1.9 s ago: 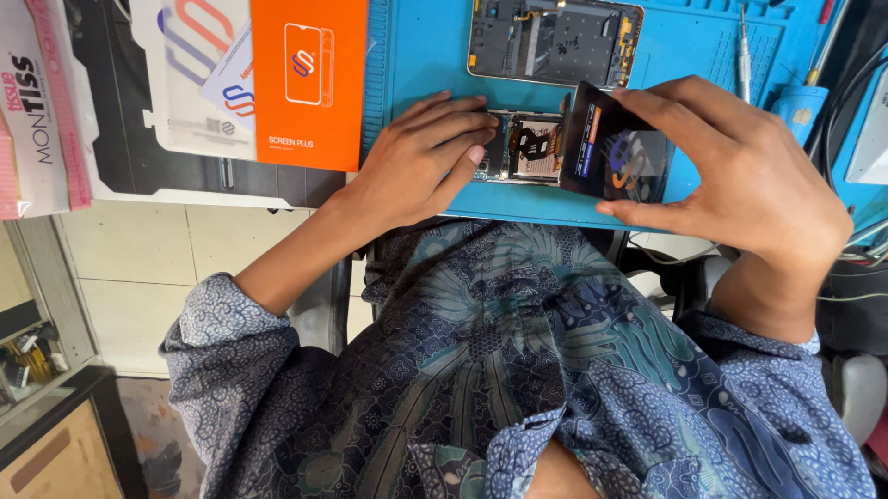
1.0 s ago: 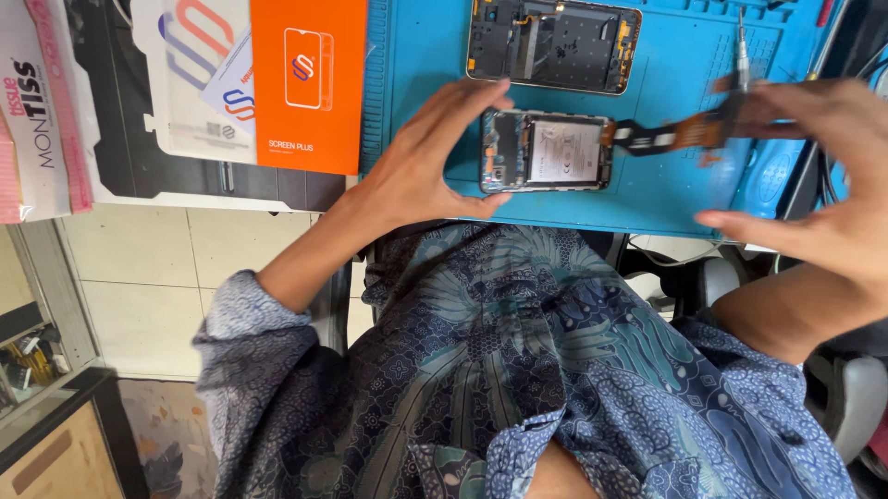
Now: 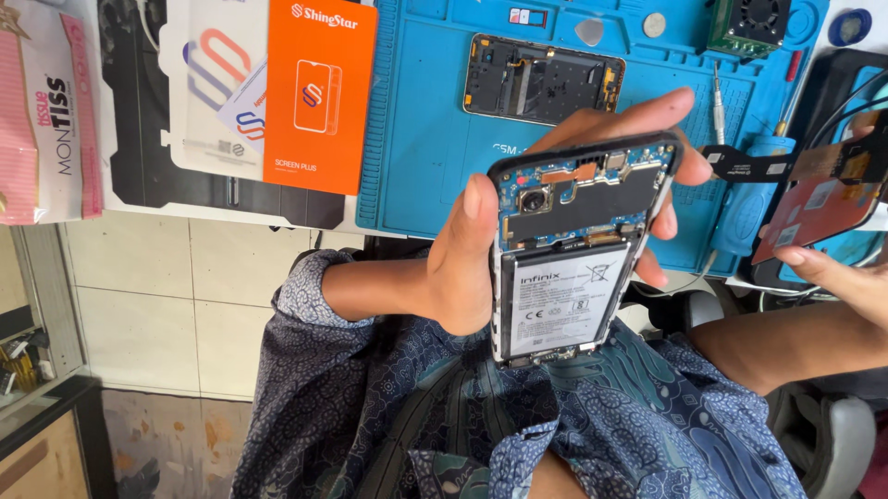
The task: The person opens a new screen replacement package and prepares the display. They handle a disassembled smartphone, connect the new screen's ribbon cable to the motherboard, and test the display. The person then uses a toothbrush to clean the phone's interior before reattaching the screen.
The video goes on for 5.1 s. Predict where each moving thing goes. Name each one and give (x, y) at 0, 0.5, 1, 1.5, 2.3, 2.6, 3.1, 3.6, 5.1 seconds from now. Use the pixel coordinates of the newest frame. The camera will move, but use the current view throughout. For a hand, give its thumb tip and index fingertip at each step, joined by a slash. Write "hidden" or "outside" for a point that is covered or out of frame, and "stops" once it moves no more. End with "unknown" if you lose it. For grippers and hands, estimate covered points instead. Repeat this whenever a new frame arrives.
opened smartphone body with battery: (572, 249) (578, 266) (583, 278) (588, 280) (576, 270) (574, 271) (574, 265) (534, 173) (509, 136)
orange-backed replacement screen with ribbon cable: (824, 198) (821, 196) (826, 196) (824, 194) (819, 194) (817, 193) (811, 192) (671, 174) (608, 204)
left hand: (466, 179)/(658, 115) (462, 177)/(679, 141) (472, 182)/(693, 173) (465, 232)/(697, 179) (455, 158)/(695, 154) (455, 157)/(695, 154) (464, 169)/(683, 146) (456, 97)/(595, 63) (445, 45)/(544, 20)
right hand: (773, 256)/(795, 228) (781, 253)/(813, 185) (781, 253)/(806, 180) (776, 252)/(809, 182) (775, 254)/(805, 183) (774, 254)/(811, 166) (764, 253)/(800, 166) (718, 165)/(664, 176) unknown

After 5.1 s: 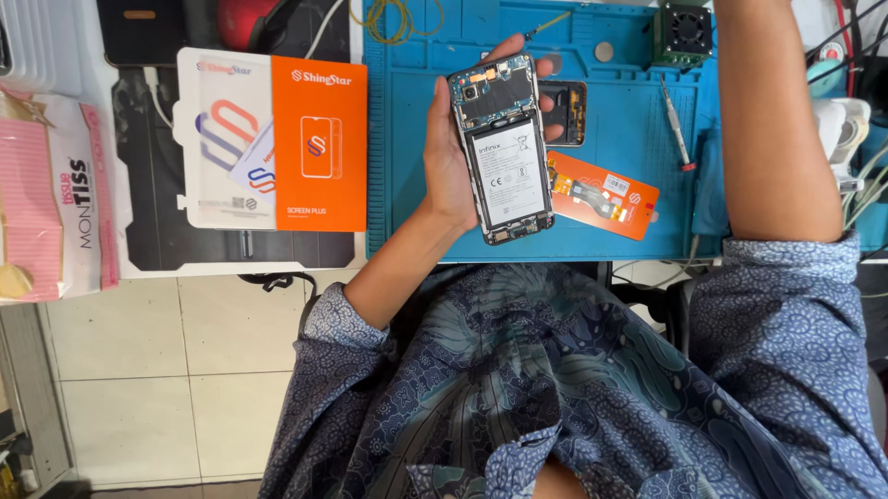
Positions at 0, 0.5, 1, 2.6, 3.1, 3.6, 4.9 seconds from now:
opened smartphone body with battery: (502, 147) (500, 144) (507, 152) (454, 139) (463, 136) (478, 138) (484, 152)
left hand: (437, 76)/(517, 46) (439, 70)/(519, 41) (452, 79)/(530, 56) (368, 72)/(464, 32) (379, 71)/(471, 32) (403, 72)/(492, 42) (423, 78)/(500, 49)

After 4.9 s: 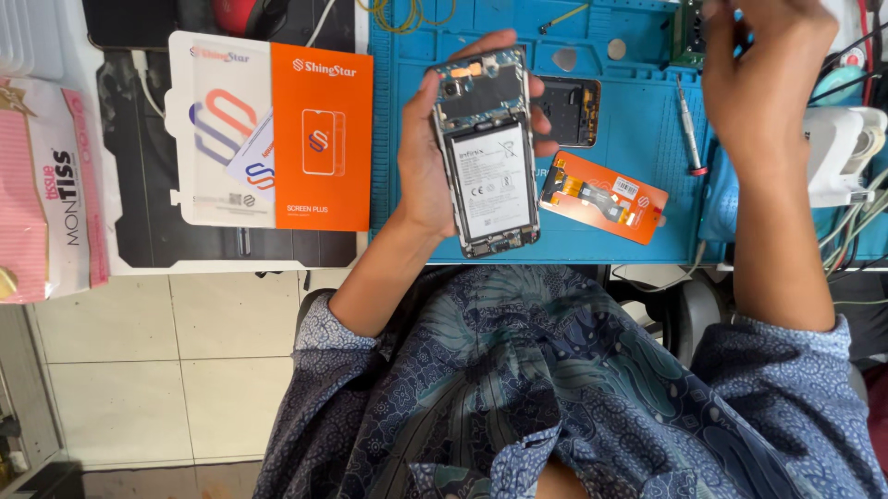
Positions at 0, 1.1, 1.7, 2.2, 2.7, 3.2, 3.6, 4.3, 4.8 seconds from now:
opened smartphone body with battery: (487, 152) (489, 149) (503, 160) (514, 178) (516, 182) (523, 189) (517, 191) (518, 199) (522, 198)
black and red toothbrush: hidden (654, 68) (659, 62) (642, 171) (616, 169) (623, 175) (676, 153) (620, 179) (645, 162)
left hand: (426, 71)/(509, 43) (427, 67)/(508, 34) (471, 123)/(539, 46) (513, 174)/(548, 78) (528, 181)/(544, 74) (540, 184)/(552, 73) (526, 189)/(540, 76) (532, 195)/(542, 79) (521, 206)/(541, 75)
right hand: (729, 22)/(728, 13) (660, 84)/(665, 43) (660, 83)/(666, 45) (630, 169)/(594, 155) (614, 183)/(561, 161) (617, 188)/(568, 172) (672, 152)/(627, 139) (652, 187)/(574, 176) (678, 163)/(615, 151)

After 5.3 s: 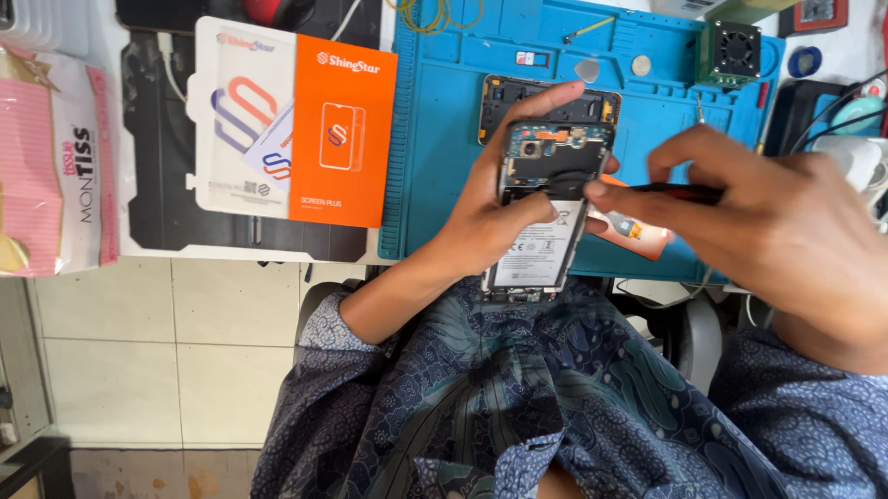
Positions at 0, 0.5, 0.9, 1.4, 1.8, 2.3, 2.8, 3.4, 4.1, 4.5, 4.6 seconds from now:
opened smartphone body with battery: (545, 207) (541, 206) (543, 217) (538, 193) (500, 194) (718, 359) (742, 333) (612, 244) (557, 201) (542, 203) (542, 203)
orange-backed replacement screen with ribbon cable: (624, 222) (624, 222) (624, 222) (624, 222) (620, 225) hidden hidden (694, 219) (803, 208) (753, 198) (747, 190)
black and red toothbrush: hidden (782, 140) (689, 173) stops
left hand: (548, 209)/(571, 95) (541, 217)/(560, 90) (558, 231)/(557, 96) (550, 190)/(530, 93) (432, 176)/(455, 110) (463, 347)/(622, 146) (451, 332)/(617, 182) (451, 274)/(534, 157) (519, 239)/(499, 143) (497, 242)/(484, 160) (496, 240)/(480, 161)
right hand: (665, 206)/(596, 192) (762, 152)/(743, 121) (685, 180)/(681, 151) (606, 250)/(636, 181) (610, 251)/(637, 178) (620, 248)/(638, 185) (670, 250)/(663, 196) (658, 250)/(718, 167) (690, 255)/(772, 126) (659, 235)/(714, 104) (664, 237)/(718, 109)

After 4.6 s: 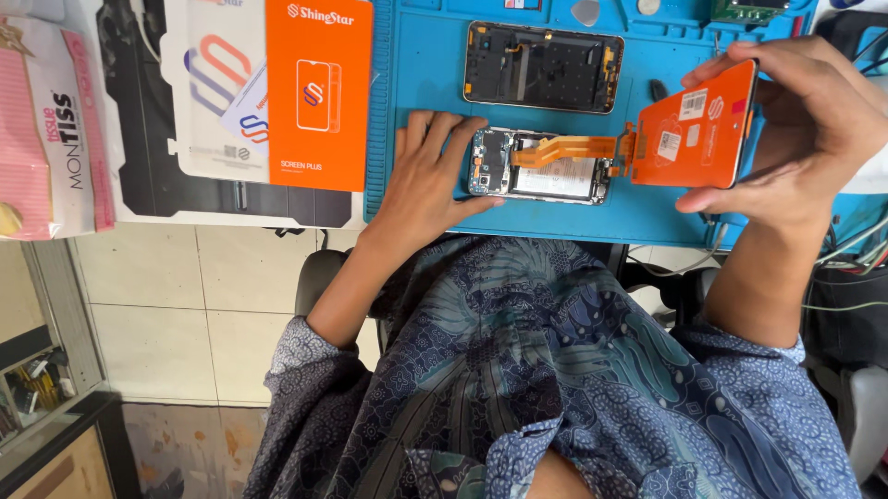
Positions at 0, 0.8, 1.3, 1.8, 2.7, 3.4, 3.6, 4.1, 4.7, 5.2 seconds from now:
orange-backed replacement screen with ribbon cable: (691, 132) (715, 83) (645, 56) (585, 111) (569, 190) (603, 170) (602, 162) (611, 153) (620, 148) (629, 147)
left hand: (496, 208)/(477, 123) (625, 82)/(637, 49) (594, 64)/(616, 53) (527, 107)/(536, 96) (487, 161)/(493, 147) (496, 179)/(500, 151) (498, 178)/(500, 148) (501, 179)/(488, 159) (492, 168)/(493, 154) (481, 168)/(498, 150)
right hand: (672, 202)/(741, 49) (868, 15)/(734, 6) (604, 129)/(726, 53) (575, 160)/(606, 44) (578, 213)/(564, 94) (593, 217)/(594, 103) (596, 219)/(599, 103) stops

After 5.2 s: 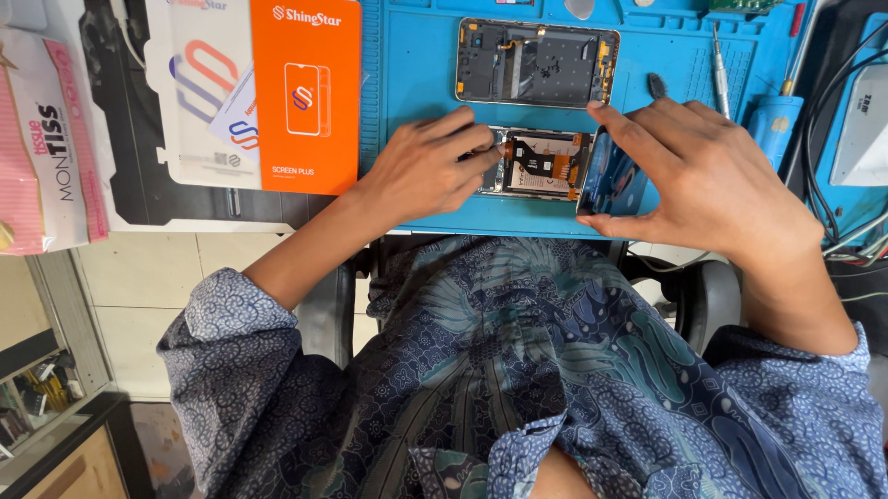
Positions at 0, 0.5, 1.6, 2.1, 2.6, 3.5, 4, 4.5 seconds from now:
orange-backed replacement screen with ribbon cable: (610, 172) (605, 173) (607, 174) (617, 172) (634, 177) (637, 179) (621, 168) (619, 166)
right hand: (592, 223)/(597, 106) (588, 222)/(593, 109) (582, 223)/(593, 108) (594, 217)/(606, 104) (612, 223)/(628, 111) (618, 224)/(643, 128) (611, 213)/(622, 119) (611, 212)/(622, 118)

